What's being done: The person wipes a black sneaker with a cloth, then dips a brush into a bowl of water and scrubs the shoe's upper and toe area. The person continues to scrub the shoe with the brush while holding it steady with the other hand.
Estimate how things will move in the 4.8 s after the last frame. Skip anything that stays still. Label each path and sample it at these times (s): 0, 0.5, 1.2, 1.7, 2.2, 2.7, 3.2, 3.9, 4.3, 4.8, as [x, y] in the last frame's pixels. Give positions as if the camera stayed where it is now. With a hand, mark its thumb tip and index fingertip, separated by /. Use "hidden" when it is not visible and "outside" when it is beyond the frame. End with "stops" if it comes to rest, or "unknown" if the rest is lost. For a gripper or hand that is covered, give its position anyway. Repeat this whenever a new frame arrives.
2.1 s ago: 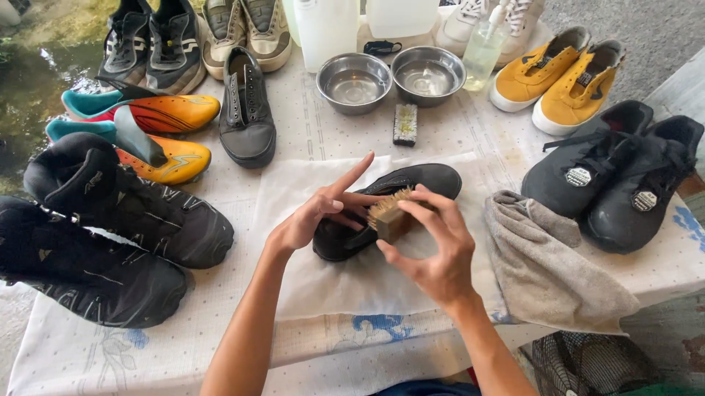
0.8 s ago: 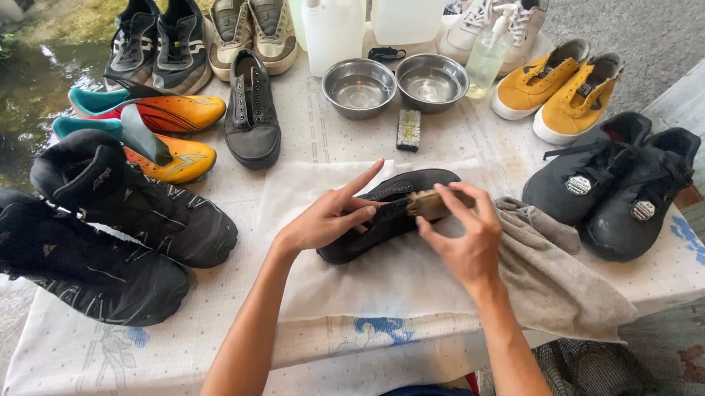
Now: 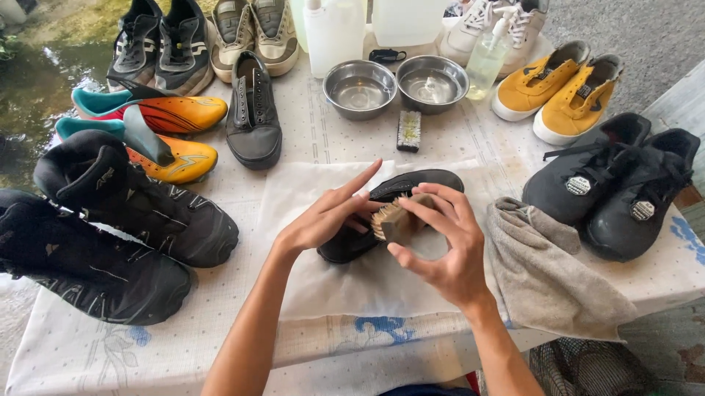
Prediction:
wooden scrub brush: [401, 218] [423, 199] [389, 215] [407, 214] [417, 202] [421, 209] [381, 238] [342, 253] [365, 256] [372, 251]
left hand: [369, 190]/[381, 159] [351, 178]/[379, 160] [340, 174]/[375, 157] [341, 173]/[375, 157] [340, 174]/[376, 156] [340, 176]/[375, 157] [333, 174]/[375, 157] [324, 170]/[375, 157] [315, 164]/[373, 156] [316, 170]/[371, 155]
right hand: [386, 243]/[403, 200] [407, 216]/[423, 182] [379, 236]/[392, 191] [417, 230]/[416, 186] [407, 224]/[419, 190] [396, 230]/[418, 198] [355, 260]/[374, 234] [314, 271]/[336, 250] [333, 272]/[359, 252] [337, 268]/[361, 247]

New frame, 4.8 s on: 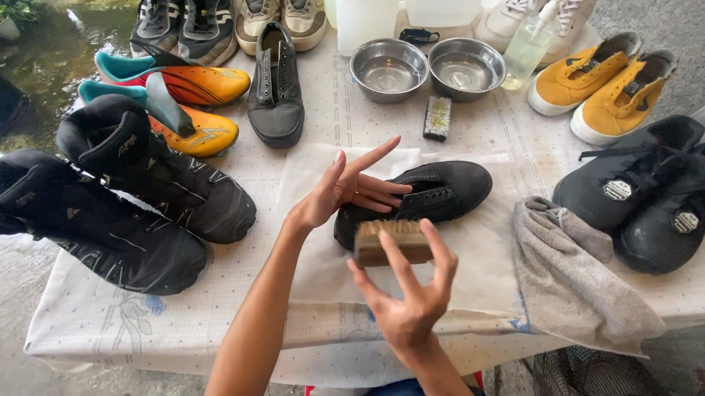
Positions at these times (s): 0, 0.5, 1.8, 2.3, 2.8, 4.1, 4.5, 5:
black canvas sneaker: [413, 201] [410, 202] [423, 203] [413, 201] [415, 210] [443, 209] [443, 207] [434, 198]
wooden scrub brush: [392, 243] [379, 241] [393, 241] [395, 241] [445, 249] [499, 228] [502, 218] [436, 227]
left hand: [341, 154]/[398, 143] [332, 148]/[397, 144] [356, 176]/[399, 155] [339, 157]/[384, 162] [353, 146]/[409, 149] [399, 130]/[453, 131] [395, 129]/[456, 140] [380, 125]/[443, 145]
right hand: [353, 257]/[381, 238] [347, 252]/[369, 232] [360, 256]/[382, 234] [362, 253]/[385, 234] [424, 269]/[459, 235] [465, 231]/[495, 210] [466, 231]/[498, 205] [417, 246]/[444, 214]

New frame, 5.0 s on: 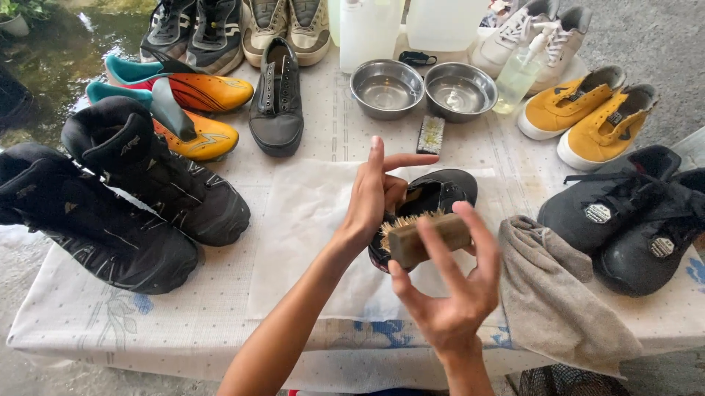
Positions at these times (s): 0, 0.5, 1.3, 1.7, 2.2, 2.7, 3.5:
black canvas sneaker: [425, 210] [418, 216] [392, 218] stops
wooden scrub brush: [425, 238] [452, 235] [433, 203] [437, 203] [430, 210] [429, 213] [443, 211]
left hand: [377, 138]/[436, 161] [365, 136]/[424, 159] [339, 149]/[391, 171] [373, 180]/[388, 147] [369, 169]/[389, 152] [381, 187]/[388, 155] [382, 202]/[392, 159]
right hand: [406, 255]/[433, 225] [421, 246]/[451, 220] [413, 224]/[428, 203] [416, 222]/[430, 200] [408, 227]/[433, 204] [413, 228]/[434, 206] [430, 228]/[444, 199]

